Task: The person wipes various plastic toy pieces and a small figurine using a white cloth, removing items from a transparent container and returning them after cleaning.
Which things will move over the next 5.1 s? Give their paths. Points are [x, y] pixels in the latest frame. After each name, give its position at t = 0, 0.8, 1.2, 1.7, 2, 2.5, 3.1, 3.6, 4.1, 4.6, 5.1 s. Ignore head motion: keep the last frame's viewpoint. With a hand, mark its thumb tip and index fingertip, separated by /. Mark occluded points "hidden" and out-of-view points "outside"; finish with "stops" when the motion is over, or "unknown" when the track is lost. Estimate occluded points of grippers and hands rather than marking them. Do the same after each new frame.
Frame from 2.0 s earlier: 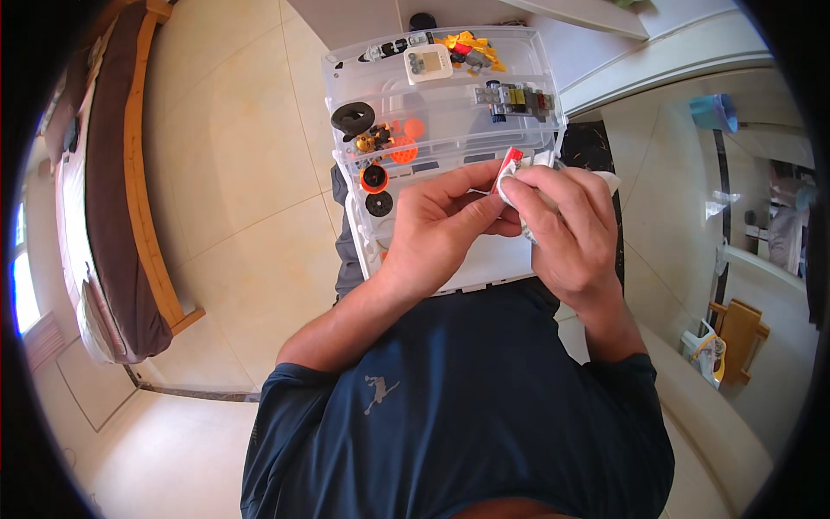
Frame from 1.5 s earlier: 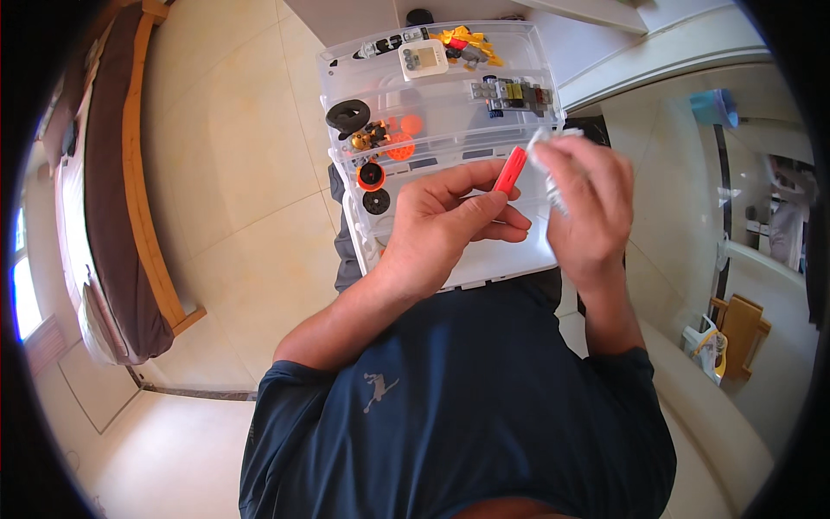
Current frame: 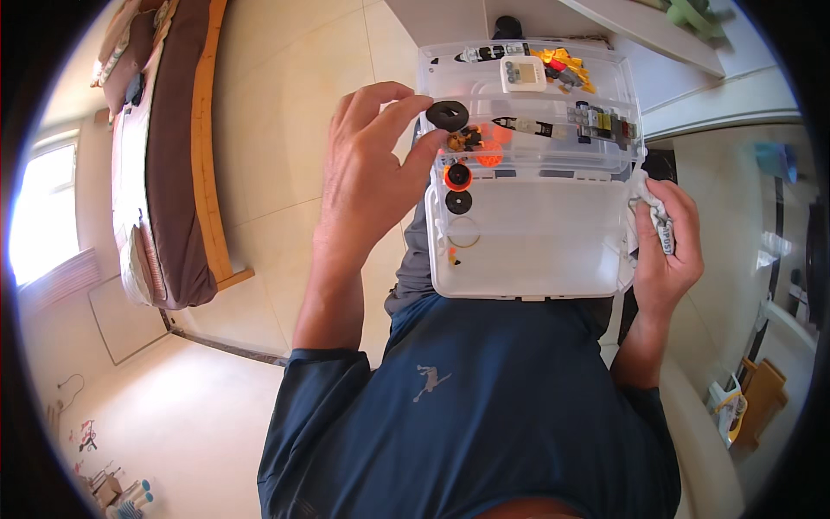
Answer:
white printed cloth: [652, 217] [650, 216] [649, 216] [646, 216] [646, 219] [643, 222] [638, 211] [636, 219] [631, 233] [618, 242] [620, 223]
black round plastic toy piece: [447, 115] [456, 112] [449, 94] [429, 71] [449, 80] [459, 122] stops
small gold and black figurine: [464, 139] [464, 139] [464, 139] [464, 139] [464, 139] [464, 139] [464, 139] [476, 137] [588, 199] [598, 213] [596, 197]
left hand: [432, 132]/[426, 101] [439, 122]/[444, 94] [437, 101]/[436, 83] [400, 56]/[421, 77] [427, 63]/[435, 74] [418, 82]/[413, 70] [471, 154]/[478, 123] [463, 133]/[478, 116] [567, 193]/[571, 162] [593, 234]/[600, 185] [582, 193]/[597, 177]

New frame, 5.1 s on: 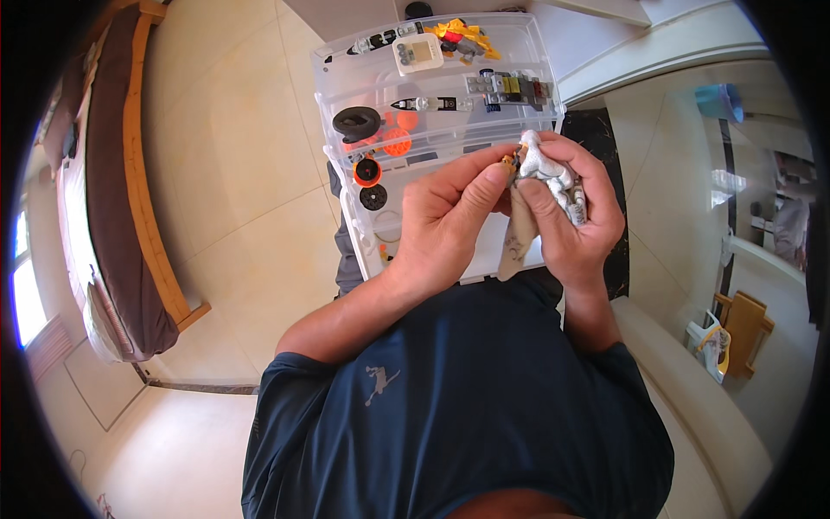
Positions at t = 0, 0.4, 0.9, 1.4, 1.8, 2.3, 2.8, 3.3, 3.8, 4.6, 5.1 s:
white printed cloth: [545, 188] [561, 198] [521, 191] [512, 195] [501, 227] [539, 196] [537, 190] [536, 190] [531, 175] [540, 182] [543, 180]
small gold and black figurine: [511, 166] [516, 170] [505, 177] [503, 176] [501, 174] [498, 173] [498, 181] [504, 176] [502, 177] [498, 177] [491, 171]
left hand: [497, 165]/[514, 146] [492, 159]/[528, 157] [478, 166]/[495, 152] [457, 150]/[480, 148] [449, 153]/[472, 187] [496, 180]/[511, 178] [503, 197]/[510, 162] [504, 190]/[512, 150] [493, 185]/[506, 148] [499, 190]/[506, 150] [489, 184]/[497, 146]
right hand: [531, 173]/[547, 142] [566, 151]/[574, 133] [522, 187]/[526, 154] [501, 193]/[506, 150] [500, 206]/[497, 185] [511, 185]/[520, 159] [524, 168]/[529, 135] [527, 153]/[529, 131] [514, 157]/[524, 125] [519, 168]/[528, 135] [519, 166]/[530, 136]

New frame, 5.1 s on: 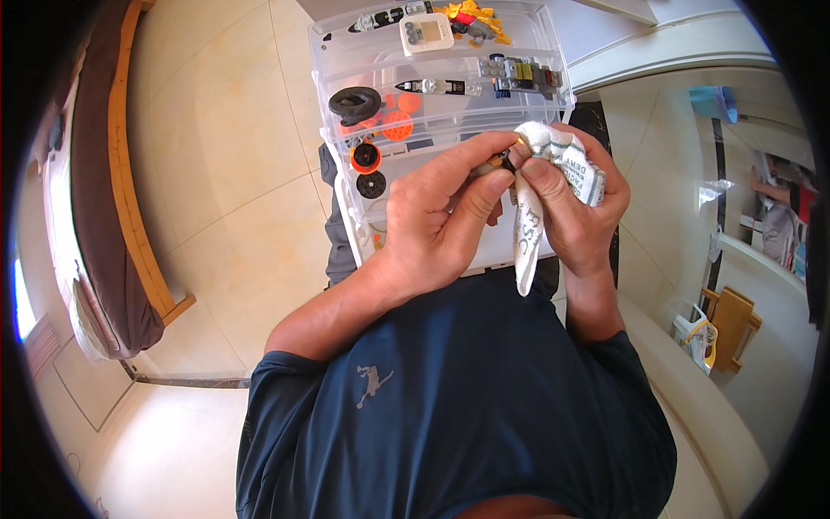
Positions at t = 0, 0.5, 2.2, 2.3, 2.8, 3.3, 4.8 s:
small gold and black figurine: [506, 160] [508, 151] [498, 165] [515, 166] [518, 162] [508, 156] [509, 178]
left hand: [499, 173]/[507, 134] [489, 139]/[512, 133] [505, 178]/[504, 146] [508, 177]/[511, 145] [509, 172]/[516, 141] [508, 174]/[507, 137] [506, 192]/[510, 157]
right hand: [529, 156]/[540, 126] [531, 156]/[548, 108] [531, 151]/[541, 123] [553, 136]/[555, 112] [545, 137]/[551, 120] [543, 140]/[547, 118] [538, 146]/[554, 119]

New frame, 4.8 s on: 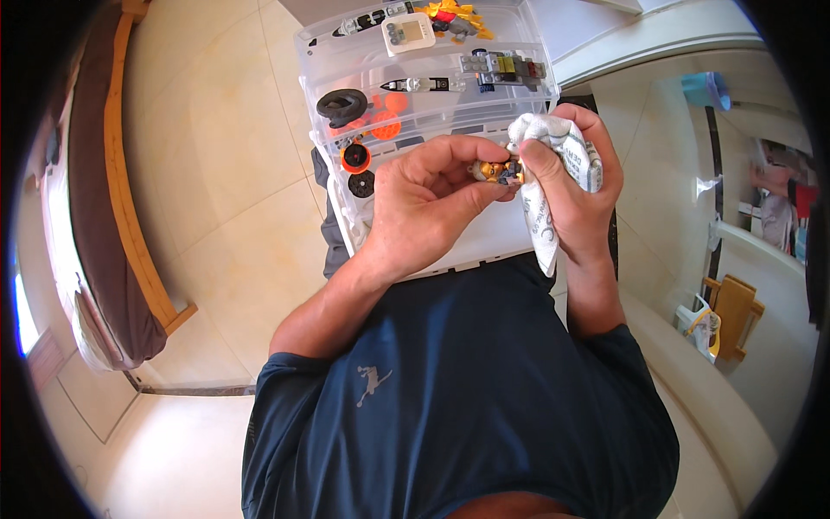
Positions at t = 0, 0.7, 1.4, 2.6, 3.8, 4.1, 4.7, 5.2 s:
small gold and black figurine: [499, 170] [498, 172] [492, 164] [502, 141] [511, 151] stops
left hand: [497, 185]/[500, 149] [498, 185]/[501, 149] [488, 172]/[495, 137] [481, 146]/[488, 108] [508, 177]/[505, 125] [508, 180]/[504, 128] [503, 174]/[501, 122] [500, 170]/[501, 129]
right hand: [526, 137]/[542, 109] [523, 153]/[532, 119] [521, 158]/[531, 128] [529, 153]/[536, 130] [543, 127]/[538, 109] [519, 138]/[527, 119] [550, 126]/[549, 106] [517, 136]/[531, 111]

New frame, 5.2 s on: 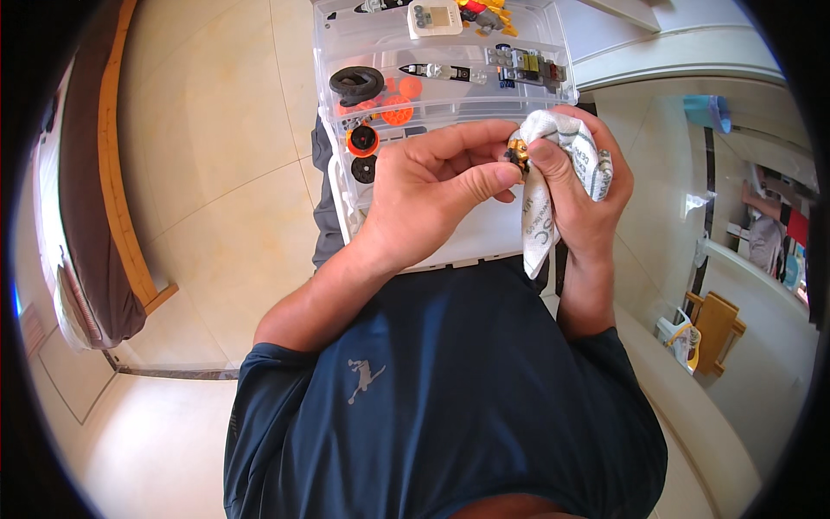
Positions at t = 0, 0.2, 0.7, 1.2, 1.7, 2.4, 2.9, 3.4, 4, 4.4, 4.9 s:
white printed cloth: [555, 169] [559, 167] [554, 174] [561, 170] [555, 167] [558, 176] [563, 188] [556, 175] [565, 173] stops
small gold and black figurine: [517, 153] [525, 156] [517, 140] [527, 147] [515, 149] [517, 152] [523, 173] [526, 159] [525, 151] stops
left hand: [512, 169]/[515, 128] [510, 171]/[519, 131] [515, 177]/[510, 110] [522, 184]/[523, 119] [518, 180]/[522, 119] [520, 180]/[518, 120] [511, 176]/[522, 137] [516, 177]/[524, 138] [505, 152]/[521, 129] [506, 148]/[524, 125] [507, 150]/[527, 125]
right hand: [532, 137]/[547, 114] [548, 136]/[557, 113] [543, 142]/[545, 122] [557, 125]/[549, 112] [530, 139]/[540, 123] [529, 145]/[537, 124] [526, 169]/[540, 140] [539, 142]/[543, 129] [536, 145]/[545, 119] [555, 122]/[555, 106] [542, 130]/[549, 110]

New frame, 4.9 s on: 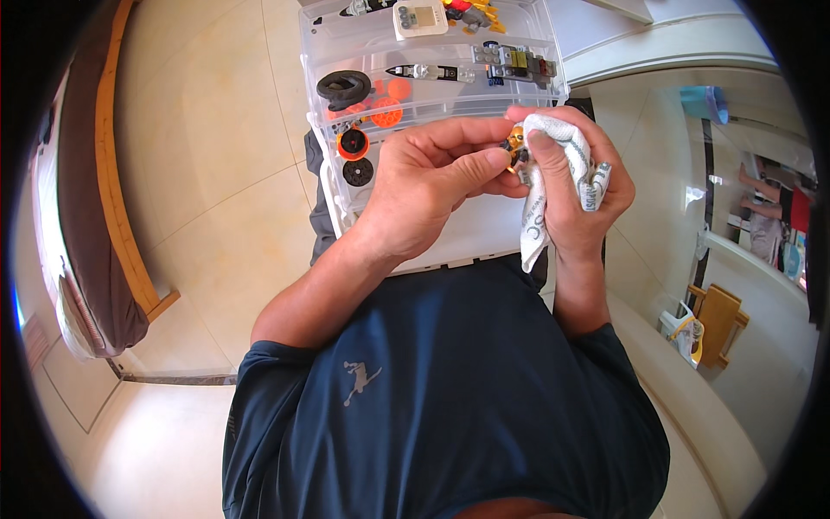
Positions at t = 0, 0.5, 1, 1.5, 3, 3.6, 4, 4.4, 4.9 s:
left hand: [495, 149]/[515, 123] [498, 146]/[511, 114] [506, 160]/[512, 125] [506, 169]/[505, 125] [506, 175]/[507, 121] [511, 173]/[507, 119] [514, 169]/[503, 117] [514, 160]/[507, 116] [509, 161]/[504, 116]
right hand: [530, 127]/[537, 107] [534, 136]/[537, 114] [543, 125]/[544, 106] [548, 121]/[548, 106] [523, 140]/[541, 143] [532, 133]/[543, 126] [550, 119]/[557, 114] [557, 129]/[563, 111] [540, 123]/[544, 105]

